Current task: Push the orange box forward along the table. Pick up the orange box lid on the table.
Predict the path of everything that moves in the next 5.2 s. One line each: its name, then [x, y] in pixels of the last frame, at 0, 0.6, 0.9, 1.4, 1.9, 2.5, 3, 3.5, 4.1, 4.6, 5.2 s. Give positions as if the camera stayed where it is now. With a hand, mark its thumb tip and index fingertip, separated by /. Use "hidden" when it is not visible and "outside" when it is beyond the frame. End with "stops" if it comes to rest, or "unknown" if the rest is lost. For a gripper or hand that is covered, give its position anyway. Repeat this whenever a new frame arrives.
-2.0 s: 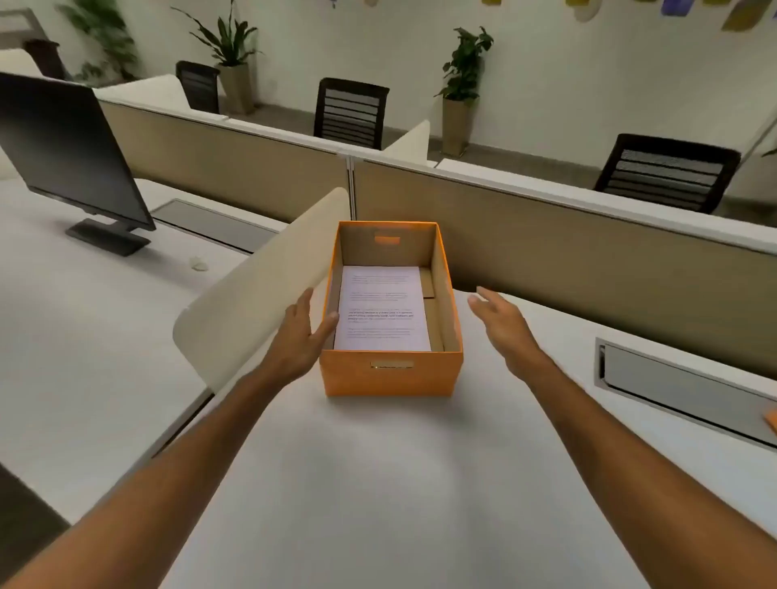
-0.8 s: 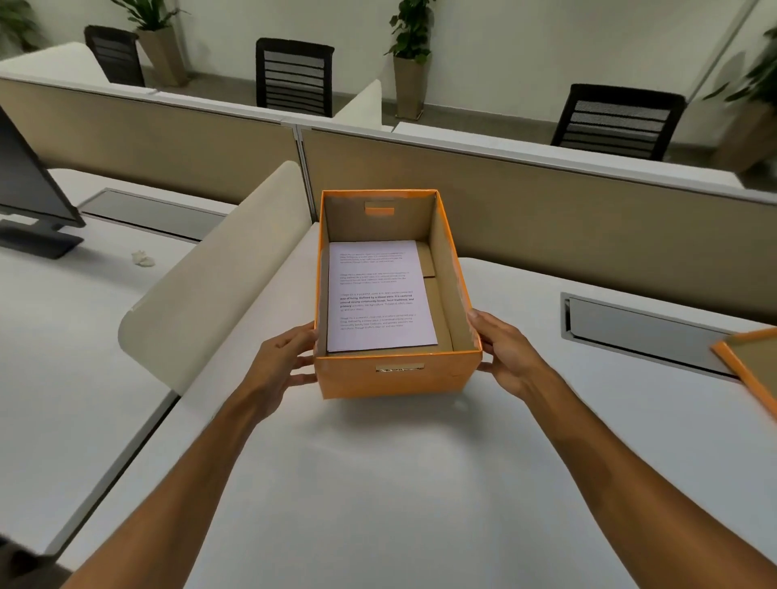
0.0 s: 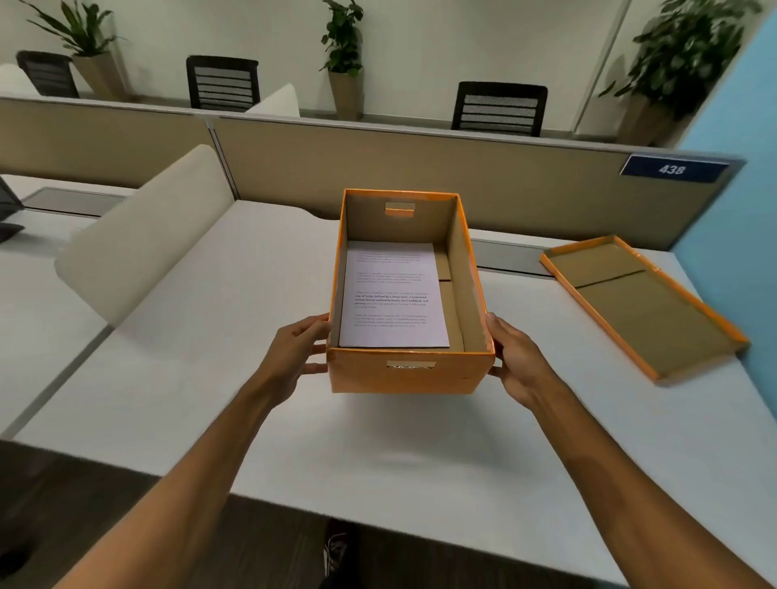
orange cardboard box: [407, 295] [450, 358] [447, 376] [450, 381] [419, 366] stops
orange box lid: [641, 306] [641, 306] [641, 306] [641, 306] [641, 306] [641, 306] [641, 306] [641, 306] [633, 298] [643, 286] [672, 278]
left hand: [331, 317]/[343, 315] [367, 376]/[381, 377] [359, 397]/[373, 396] [358, 408]/[362, 399] [424, 404]/[411, 362] [662, 412]/[644, 364] [699, 389]/[671, 353] [665, 351]/[624, 341] [646, 347]/[643, 349] [668, 316]/[655, 319] [740, 303]/[706, 307]
right hand: [489, 315]/[469, 314] [541, 399]/[522, 392] [532, 423]/[516, 413] [534, 433]/[515, 428] [563, 439]/[561, 424] [745, 435]/[731, 419] [775, 406]/[762, 393] [704, 366]/[703, 356] [703, 359]/[711, 353] [729, 337]/[740, 332] [723, 348]/[738, 331]

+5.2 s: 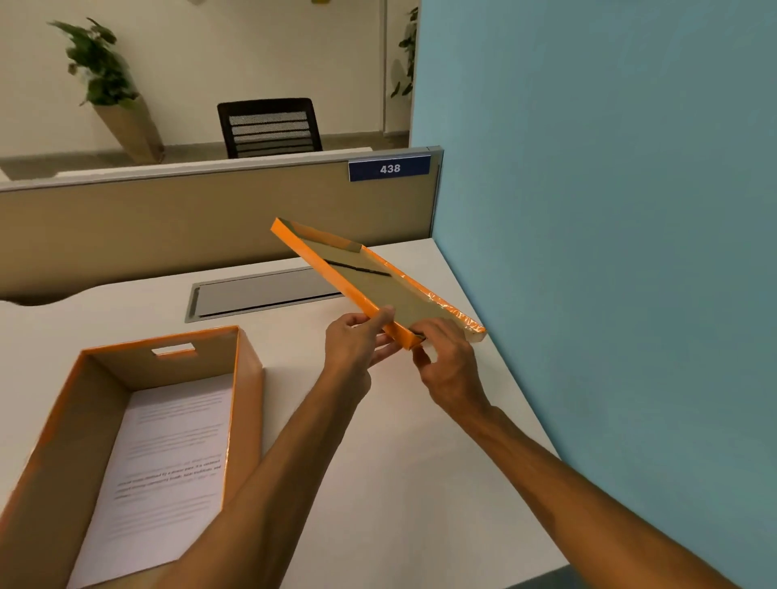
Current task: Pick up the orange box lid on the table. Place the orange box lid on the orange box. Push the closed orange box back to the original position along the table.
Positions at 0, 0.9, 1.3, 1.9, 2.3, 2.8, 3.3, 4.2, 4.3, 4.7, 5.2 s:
orange box lid: [379, 283] [331, 303] [211, 327] [128, 435] [141, 455] [147, 463] [155, 460] [190, 464] [190, 466] [195, 470] [191, 460]
left hand: [393, 308]/[382, 315] [288, 427]/[283, 413] [74, 468]/[74, 441] outside outside outside outside [49, 366]/[70, 373] [52, 365]/[71, 374] [63, 369]/[78, 379] [42, 402]/[53, 402]
right hand: [406, 350]/[412, 330] [412, 383]/[440, 343] [285, 438]/[314, 411] [175, 550]/[195, 528] [195, 563]/[205, 548] [203, 573]/[224, 544] [199, 537]/[220, 527] [210, 343]/[241, 316] [209, 339]/[235, 313] [217, 343]/[240, 319] [209, 375]/[243, 349]

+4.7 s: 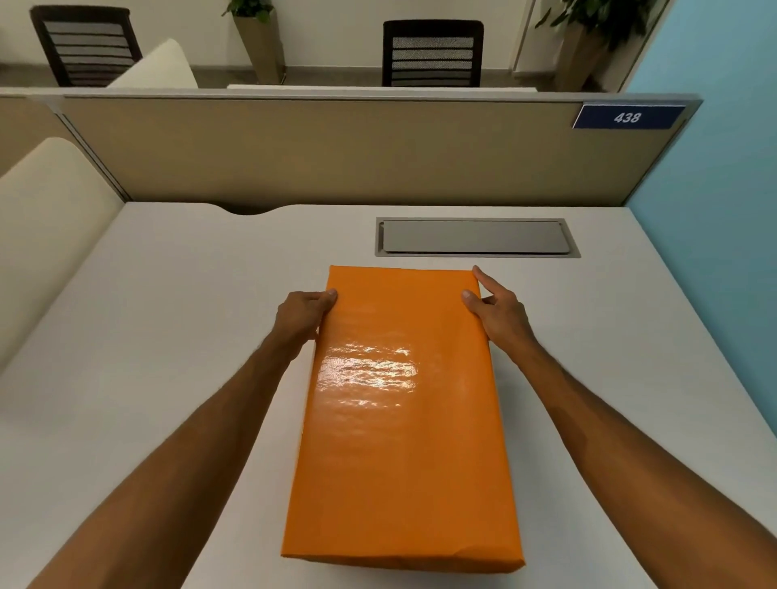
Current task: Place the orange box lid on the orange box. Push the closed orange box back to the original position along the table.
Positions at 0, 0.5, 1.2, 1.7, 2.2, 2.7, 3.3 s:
orange cardboard box: hidden hidden outside outside [233, 577] outside outside
orange box lid: [404, 401] [406, 400] [404, 413] [371, 379] [276, 340] [146, 283] [99, 241]
left hand: [334, 288]/[329, 297] [333, 317]/[321, 316] [314, 416]/[314, 394] [278, 392]/[286, 375] [171, 355]/[182, 338] [43, 291]/[67, 282] [15, 240]/[37, 237]
right hand: [465, 290]/[478, 268] [472, 322]/[488, 301] [482, 419]/[494, 383] [451, 385]/[459, 348] [353, 338]/[369, 304] [210, 282]/[242, 260] [143, 237]/[177, 223]

